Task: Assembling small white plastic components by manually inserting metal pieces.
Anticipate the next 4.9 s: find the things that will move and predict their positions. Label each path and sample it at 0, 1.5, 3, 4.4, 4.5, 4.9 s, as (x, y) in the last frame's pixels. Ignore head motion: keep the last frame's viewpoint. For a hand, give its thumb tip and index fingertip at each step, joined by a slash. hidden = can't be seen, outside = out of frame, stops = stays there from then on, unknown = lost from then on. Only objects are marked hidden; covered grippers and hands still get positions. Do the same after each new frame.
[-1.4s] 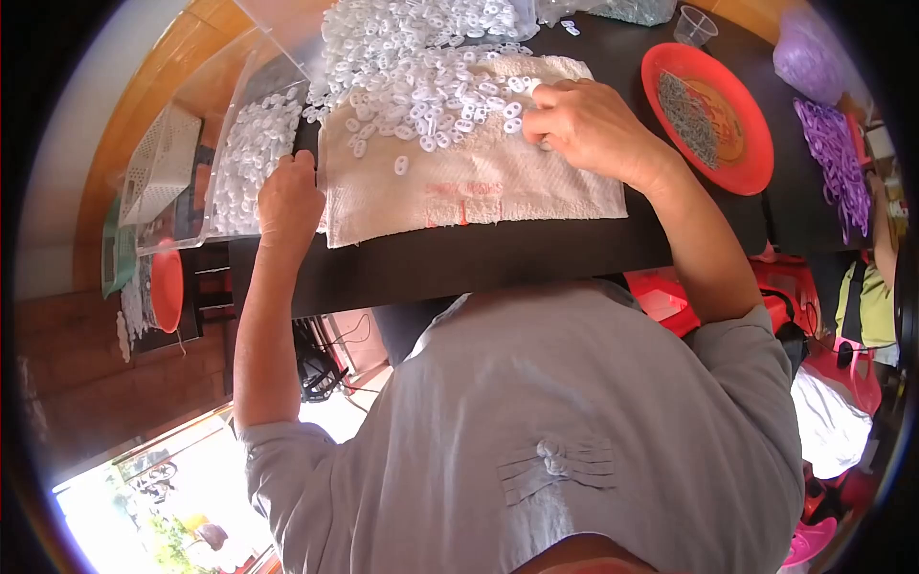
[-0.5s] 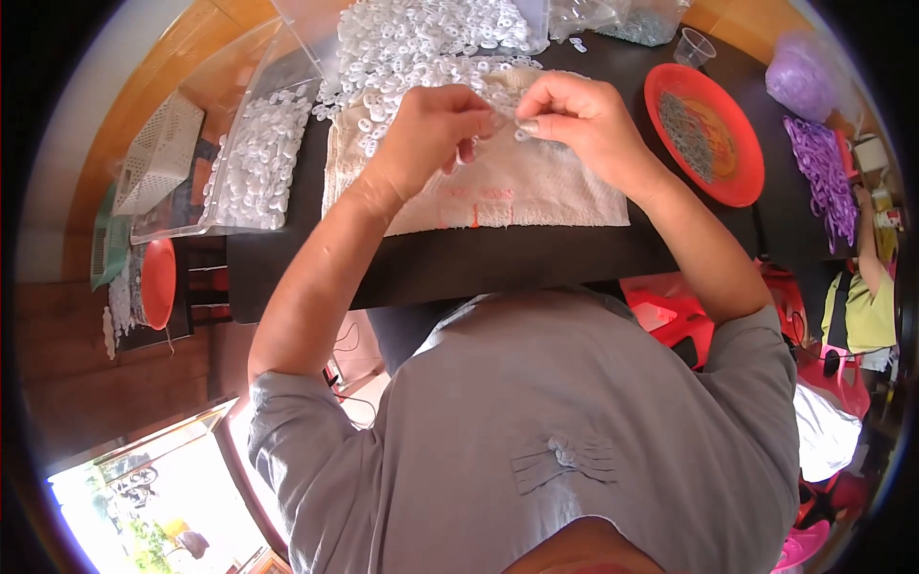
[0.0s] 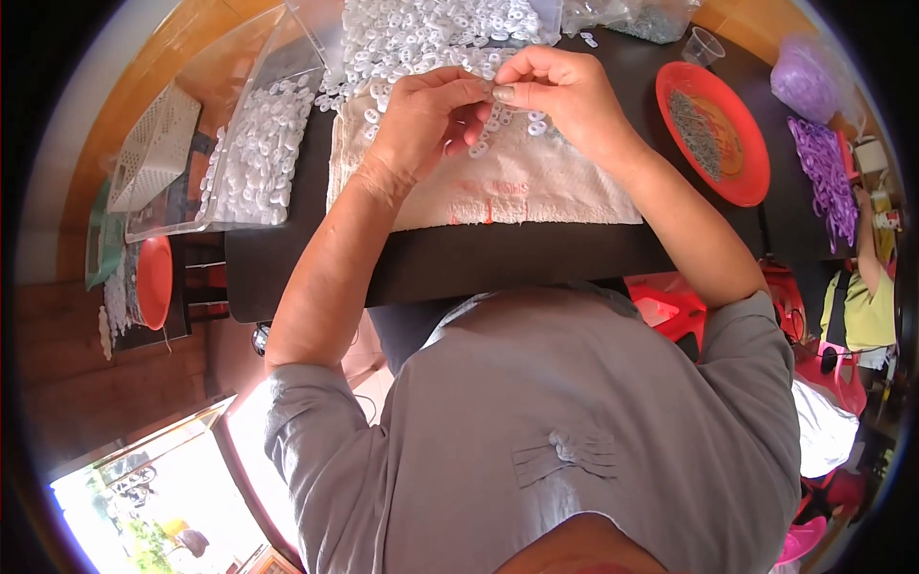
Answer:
left hand: (481, 85)/(488, 98) (492, 91)/(499, 100) (494, 99)/(500, 97) (488, 104)/(488, 104) (487, 101)/(487, 101) (483, 97)/(485, 96)

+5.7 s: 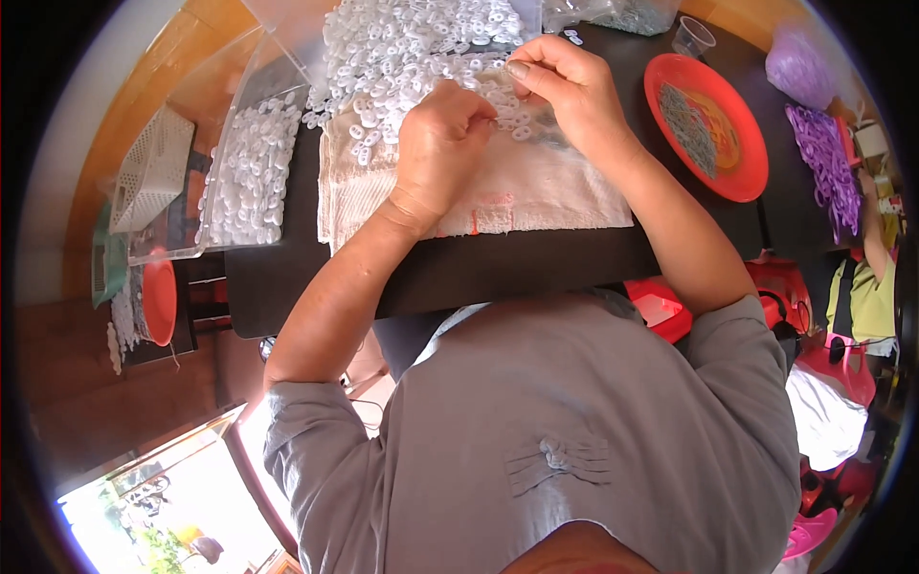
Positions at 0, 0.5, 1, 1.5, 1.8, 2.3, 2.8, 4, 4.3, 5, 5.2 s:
left hand: (487, 124)/(489, 117) (494, 119)/(497, 115) (496, 132)/(500, 132) (476, 98)/(478, 99) (477, 105)/(478, 106) (472, 109)/(474, 113) (452, 107)/(456, 105) (419, 98)/(423, 100) (422, 99)/(426, 101) (407, 93)/(411, 93) (354, 100)/(356, 98)
right hand: (514, 69)/(509, 70) (514, 68)/(514, 75) (514, 72)/(514, 78) (506, 90)/(510, 88) (510, 99)/(503, 94) (492, 103)/(484, 105) (481, 116)/(472, 103) (354, 526)/(333, 519) (367, 532)/(344, 522) (404, 559)/(382, 550) (427, 572)/(405, 563)

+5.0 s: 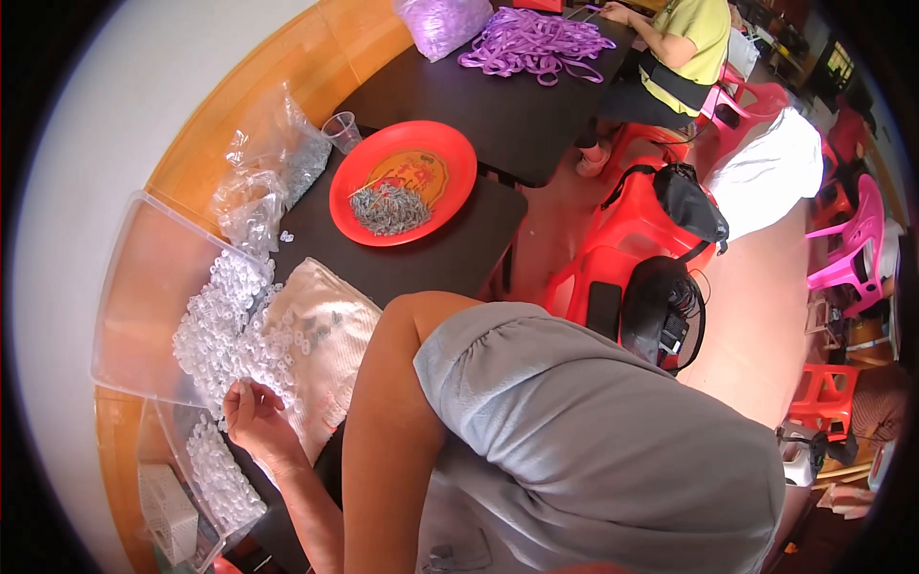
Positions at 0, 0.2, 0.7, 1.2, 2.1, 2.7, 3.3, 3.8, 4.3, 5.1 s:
white plastic oval base piece: hidden hidden hidden hidden (226, 361) (246, 359) (269, 356) stops
white plastic oval cover piece: (305, 349) (305, 349) (305, 349) (305, 349) (305, 349) (305, 349) (305, 349) (305, 349) (304, 349) (280, 348)
left hand: (239, 384)/(241, 382) (222, 412)/(221, 410) (217, 481)/(219, 478) (186, 374)/(187, 370) (222, 366)/(226, 364) unknown
right hand: outside outside outside outside outside (265, 331)/(255, 331) (274, 348)/(275, 348) (279, 318)/(279, 317) (319, 331)/(315, 335) (302, 340)/(297, 345)

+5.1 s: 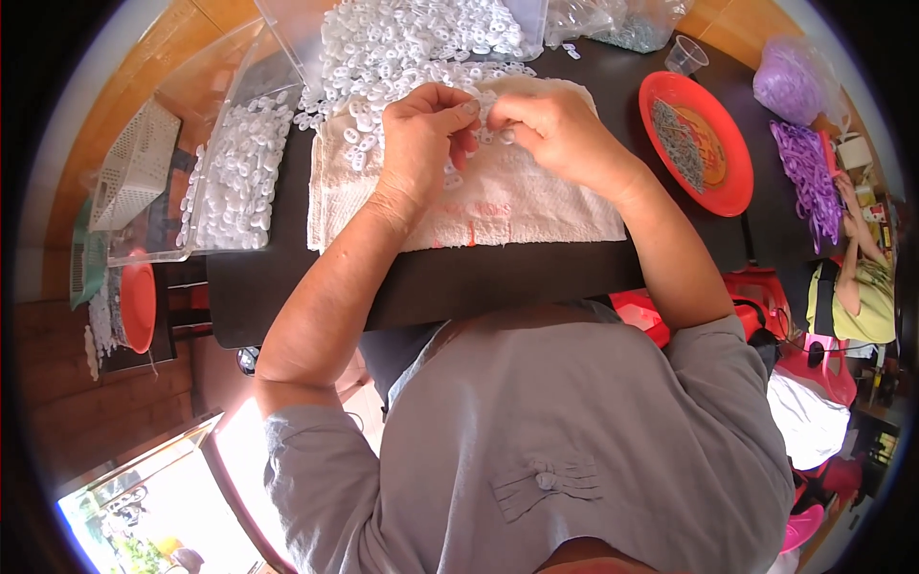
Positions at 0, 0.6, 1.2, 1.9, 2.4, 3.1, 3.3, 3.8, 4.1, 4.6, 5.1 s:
white plastic oval base piece: (478, 106) (478, 99) (484, 101) (488, 101) (489, 101) (496, 110) (497, 109) (493, 107) (494, 110) (499, 112) (501, 121)
white plastic oval cover piece: (514, 120) (507, 97) (504, 93) (498, 95) (499, 95) (505, 102) (505, 103) (500, 100) (501, 102) (505, 105) (507, 114)
left hand: (472, 106)/(473, 108) (470, 100)/(472, 104) (480, 102)/(477, 107) (480, 103)/(478, 106) (483, 101)/(479, 101) (493, 117)/(485, 97) (496, 118)/(493, 94) (498, 117)/(500, 91) (497, 118)/(495, 94) (506, 123)/(501, 95) (510, 134)/(500, 106)
right hand: (517, 134)/(505, 132) (509, 103)/(508, 103) (515, 95)/(508, 94) (512, 89)/(500, 93) (507, 91)/(498, 99) (514, 91)/(509, 110) (513, 97)/(511, 116) (509, 91)/(506, 117) (509, 94)/(507, 119) (512, 95)/(509, 119) (514, 104)/(509, 128)

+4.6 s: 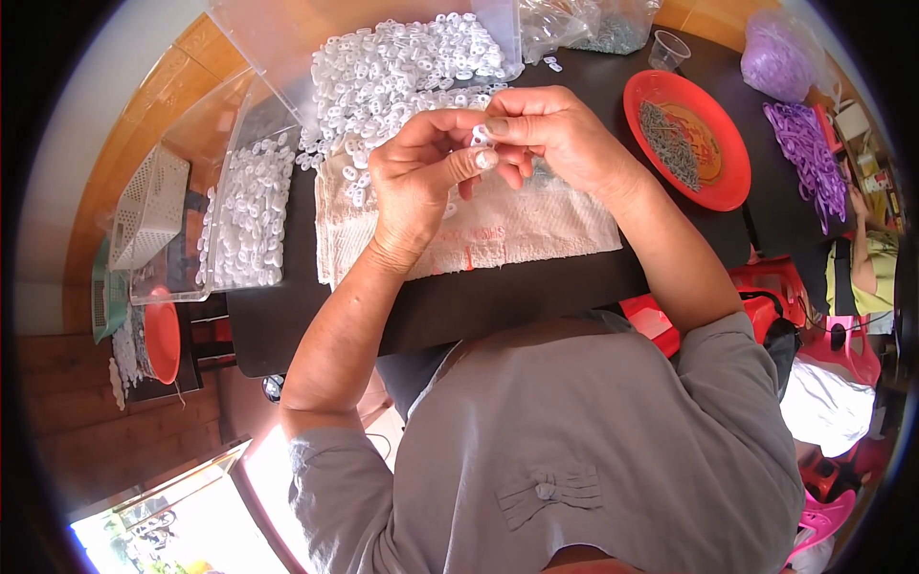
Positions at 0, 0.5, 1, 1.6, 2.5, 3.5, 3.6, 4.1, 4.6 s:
white plastic oval base piece: (480, 139) (482, 148) (482, 153) (473, 136) (144, 176) (465, 165) (467, 168) (462, 185) (132, 202)
white plastic oval cover piece: (480, 135) (482, 144) (482, 151) (473, 133) (144, 174) (463, 161) (465, 164) (460, 180) (132, 200)
left hand: (488, 149)/(480, 122) (491, 160)/(479, 133) (501, 167)/(484, 140) (487, 148)/(470, 129) (154, 176)/(145, 163) (471, 179)/(456, 155) (478, 183)/(459, 160) (480, 191)/(455, 181) (138, 203)/(126, 203)
right hand: (489, 121)/(491, 145) (491, 130)/(491, 154) (488, 140)/(488, 161) (482, 124)/(480, 148) (529, 130)/(527, 130) (470, 150)/(475, 165) (474, 153)/(477, 168) (467, 169)/(474, 187) (532, 153)/(531, 148)

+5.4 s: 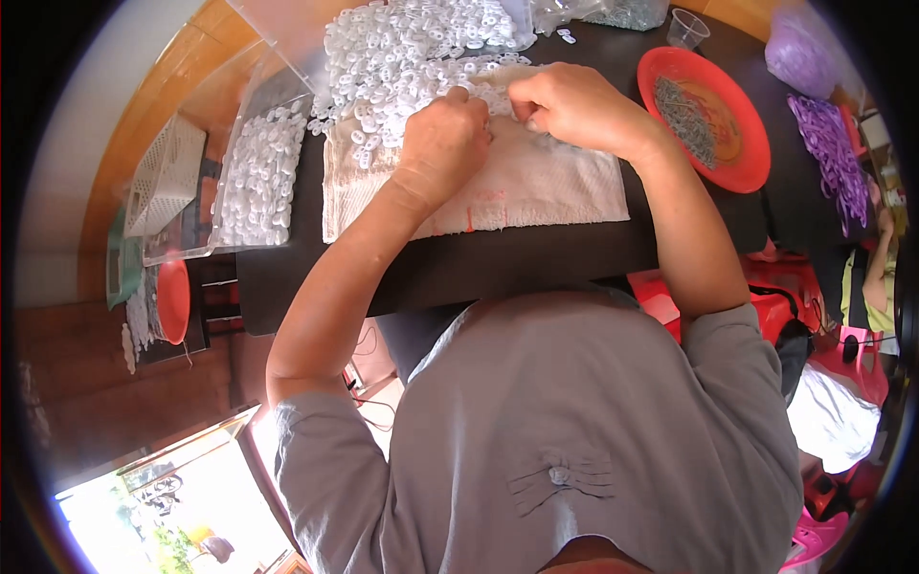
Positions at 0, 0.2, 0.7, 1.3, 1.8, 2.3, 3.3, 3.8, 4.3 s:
white plastic oval base piece: hidden hidden (479, 112) (479, 103) (461, 108) (460, 107) (473, 114) stops
small metal spring: hidden hidden hidden hidden hidden hidden (500, 122) (483, 118) (482, 109)
left hand: (481, 131)/(479, 120) (483, 126)/(476, 122) (474, 110)/(478, 115) (466, 103)/(485, 102) (454, 108)/(460, 110) (446, 106)/(455, 106) (462, 112)/(471, 109) stops
right hand: (544, 118)/(539, 117) (533, 119)/(532, 114) (521, 120)/(508, 111) (490, 101)/(480, 97) (505, 109)/(503, 106) (533, 136)/(518, 142) (515, 122)/(511, 117) (494, 119)/(494, 115) (497, 109)/(480, 102)

